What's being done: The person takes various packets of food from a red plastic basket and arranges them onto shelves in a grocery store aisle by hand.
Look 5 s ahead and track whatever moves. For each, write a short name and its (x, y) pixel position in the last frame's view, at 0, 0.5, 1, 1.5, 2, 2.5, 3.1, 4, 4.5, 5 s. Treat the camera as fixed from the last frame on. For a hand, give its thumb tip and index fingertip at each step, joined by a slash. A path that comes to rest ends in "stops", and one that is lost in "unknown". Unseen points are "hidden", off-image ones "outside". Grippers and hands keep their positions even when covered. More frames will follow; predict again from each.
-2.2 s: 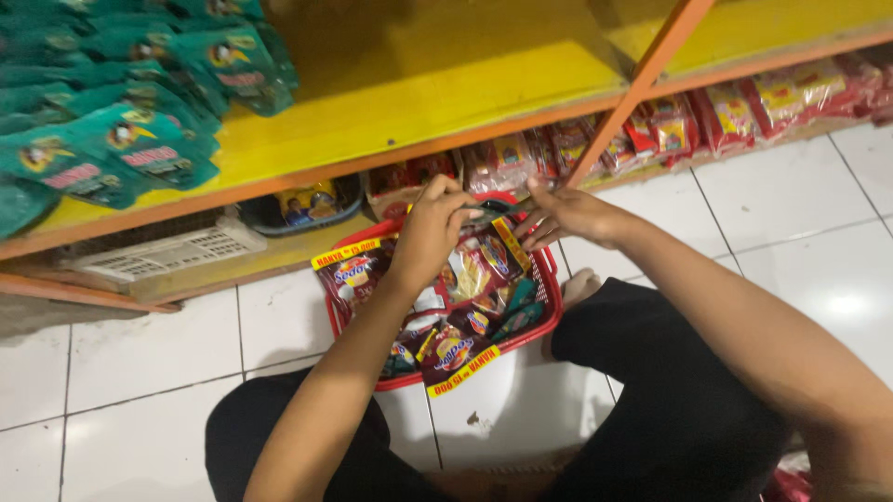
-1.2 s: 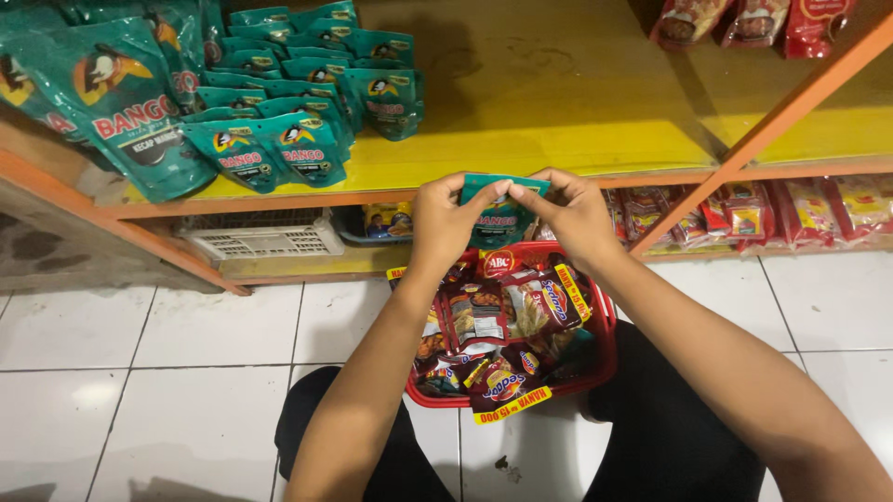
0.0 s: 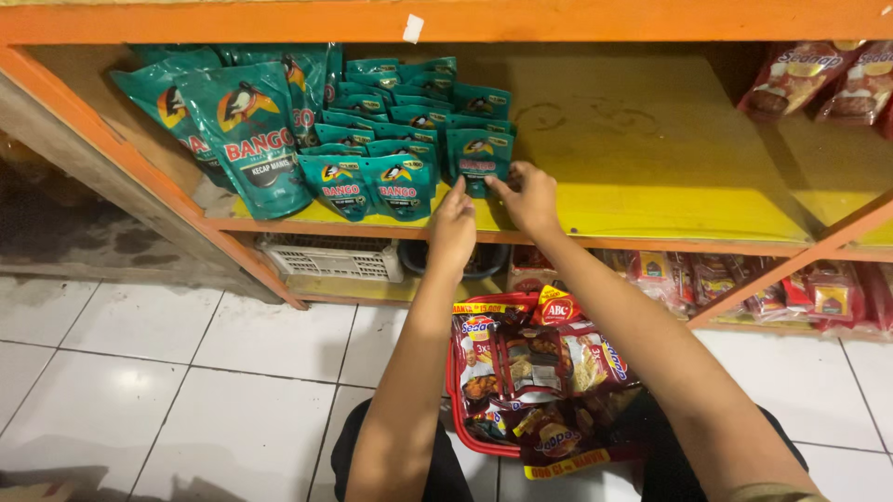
small green Bango pouch: (646, 401) (646, 401) (646, 401) (640, 396) (695, 247) (615, 229) (552, 223) (488, 167) (492, 159) (492, 159)
small green Bango pouch: hidden hidden hidden hidden (663, 419) hidden hidden hidden hidden (637, 400)
left hand: (468, 207)/(460, 180) (505, 214)/(497, 193) (621, 367)/(619, 350) (629, 387)/(623, 382) (633, 251)/(635, 234) (573, 258)/(567, 228) (532, 215)/(512, 197) (483, 205)/(497, 153) (519, 259)/(526, 232) (630, 417)/(620, 379)
right hand: (488, 180)/(504, 178) (552, 251)/(557, 227) (648, 326)/(649, 301) (723, 362)/(712, 332) (703, 278)/(689, 263) (615, 209)/(607, 204) (564, 213)/(565, 210) (551, 231)/(543, 227) (610, 260)/(605, 252) (683, 327)/(669, 310)

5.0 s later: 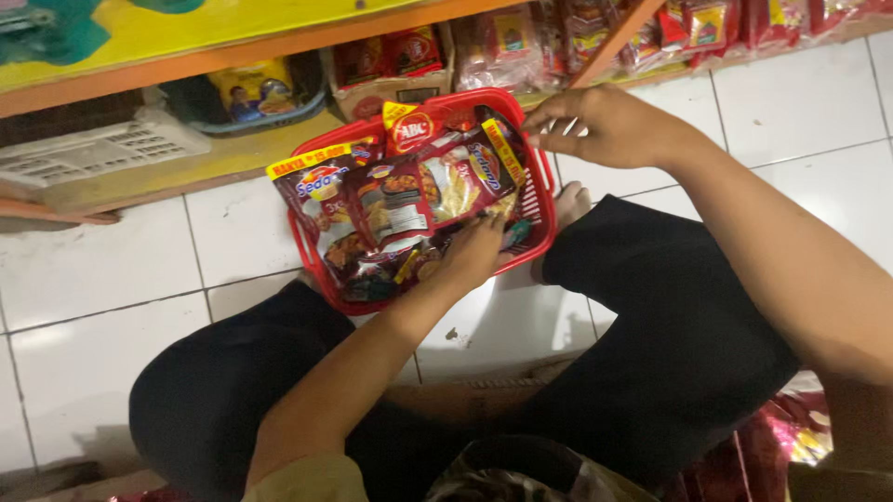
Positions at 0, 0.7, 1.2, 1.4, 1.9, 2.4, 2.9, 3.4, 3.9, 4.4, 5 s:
small green Bango pouch: (515, 233) (520, 147) (393, 52) (326, 47) outside outside outside outside stops
small maroon Sedaap pouch: (391, 204) (391, 204) (391, 204) (391, 204) (391, 204) (391, 204) (391, 204) (391, 204) (391, 204) (398, 202) (384, 134)
left hand: (513, 250)/(500, 214) (537, 106)/(535, 88) (366, 17)/(376, 26) (317, 15)/(323, 21) outside (203, 54)/outside (220, 40)/(159, 14) (252, 63)/(219, 52) (423, 231)/(405, 185) (403, 195)/(396, 168) (323, 104)/(349, 97)
right hand: (540, 144)/(525, 125) (542, 138)/(541, 142) (464, 35)/(451, 44) (437, 65)/(427, 68) (418, 100)/(400, 93) (399, 109)/(387, 108) (377, 107)/(364, 105) (409, 87)/(398, 82) (462, 137)/(457, 125) (508, 159)/(499, 140) (507, 153)/(500, 127)

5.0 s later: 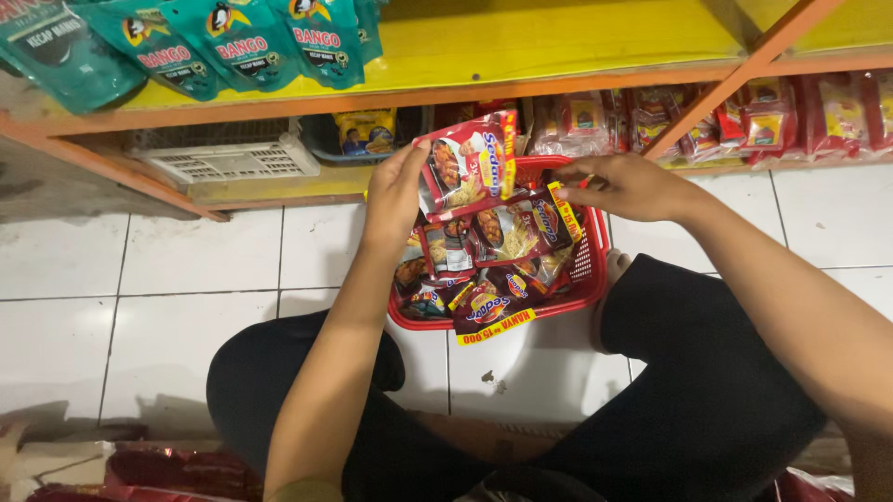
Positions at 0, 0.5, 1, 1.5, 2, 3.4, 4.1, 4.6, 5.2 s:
small maroon Sedaap pouch: (466, 167) (516, 197) (555, 255) (535, 290) stops
large maroon Sedaap pouch with yellow strip: (523, 227) (523, 227) (523, 227) (516, 211) (526, 218) (525, 177) (542, 46) outside outside
left hand: (424, 140)/(442, 137) (460, 189)/(474, 183) (474, 219)/(465, 196) (485, 259)/(492, 232) (483, 267)/(497, 229) (495, 176)/(494, 181) (472, 93)/(474, 82) (419, 8)/(427, 35) (482, 3)/outside
right hand: (565, 195)/(562, 175) (545, 163)/(537, 168) (550, 229)/(553, 228) (545, 219)/(544, 209) (553, 208)/(552, 199) (588, 197)/(593, 184) (560, 90)/(549, 93) (487, 37)/outside (501, 54)/(504, 31)

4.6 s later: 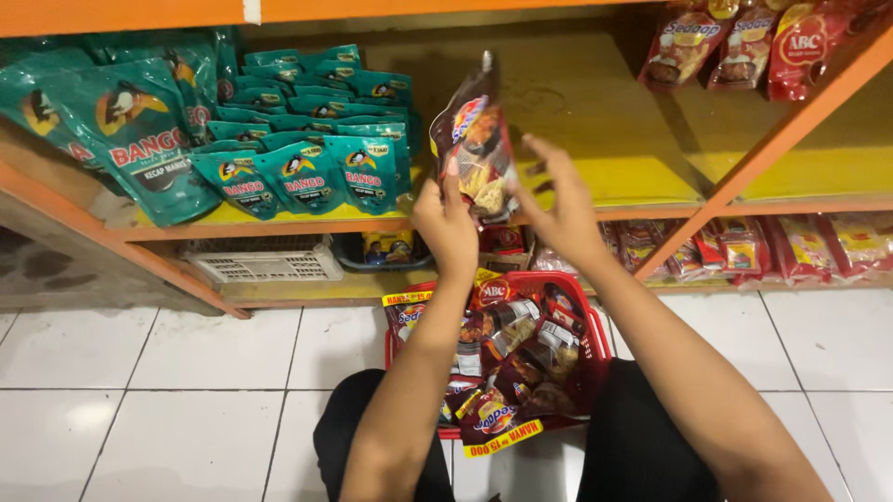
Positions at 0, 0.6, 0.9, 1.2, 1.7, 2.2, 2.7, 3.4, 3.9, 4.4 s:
large maroon Sedaap pouch with yellow strip: (474, 146) (532, 135) (519, 147) (510, 155) (512, 141) (487, 125) (478, 102) (466, 73) stops
large maroon Sedaap pouch with yellow strip: (406, 321) (406, 321) (406, 321) (406, 321) (406, 321) (406, 321) (406, 321) (406, 321) (416, 332) (428, 331)
left hand: (457, 164)/(460, 180) (507, 166)/(474, 134) (480, 148)/(475, 138) (475, 146)/(465, 140) (506, 196)/(463, 159) (484, 186)/(446, 152) (467, 171)/(442, 135) (458, 282)/(459, 255) (414, 327)/(378, 289) (414, 325)/(403, 301)
right hand: (509, 187)/(530, 137) (517, 195)/(518, 178) (527, 178)/(530, 166) (540, 158)/(545, 152) (542, 142)/(554, 141) (495, 191)/(536, 147) (500, 174)/(533, 128) (511, 295)/(502, 246) (507, 330)/(484, 285) (509, 315)/(487, 269)

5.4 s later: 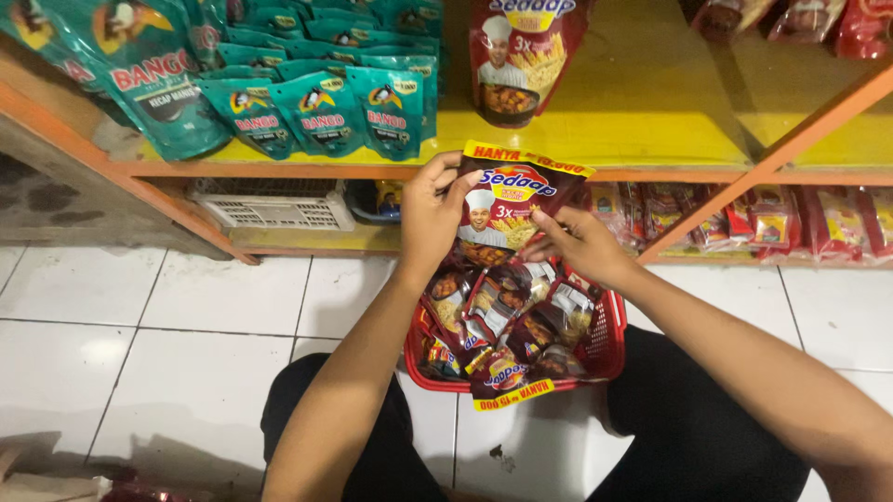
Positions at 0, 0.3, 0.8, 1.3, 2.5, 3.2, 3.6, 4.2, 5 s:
large maroon Sedaap pouch with yellow strip: (509, 206) (533, 142) (539, 88) (532, 90) (532, 81) (531, 65) (528, 77) stops
left hand: (476, 174)/(476, 160) (485, 109)/(481, 90) (497, 153)/(483, 131) (478, 139)/(475, 139) (503, 141)/(468, 110) (509, 136)/(466, 74) (503, 171)/(485, 100) (492, 282)/(479, 247) (471, 279)/(468, 277)
right hand: (536, 214)/(527, 232) (579, 141)/(573, 168) (557, 136)/(559, 134) (552, 167)/(554, 151) (525, 157)/(556, 118) (521, 137)/(558, 91) (548, 165)/(588, 98) (533, 257)/(541, 188) (546, 289)/(528, 242)

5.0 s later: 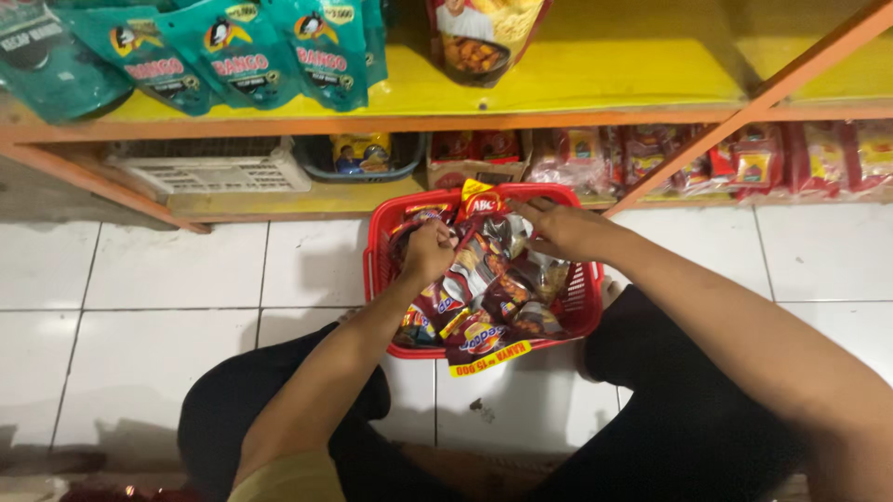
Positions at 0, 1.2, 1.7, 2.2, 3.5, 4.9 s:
large maroon Sedaap pouch with yellow strip: (537, 272) (589, 182) (594, 160) (607, 133) (631, 118) (655, 3)
left hand: (450, 238)/(447, 236) (512, 196)/(496, 156) (524, 194)/(522, 200) (549, 166)/(540, 174) (595, 171)/(570, 135) (565, 92)/(563, 40)
right hand: (531, 248)/(510, 197) (629, 132)/(628, 152) (692, 61)/(648, 78) (652, 106)/(617, 117) (674, 173)/(674, 127) (643, 87)/(708, 45)

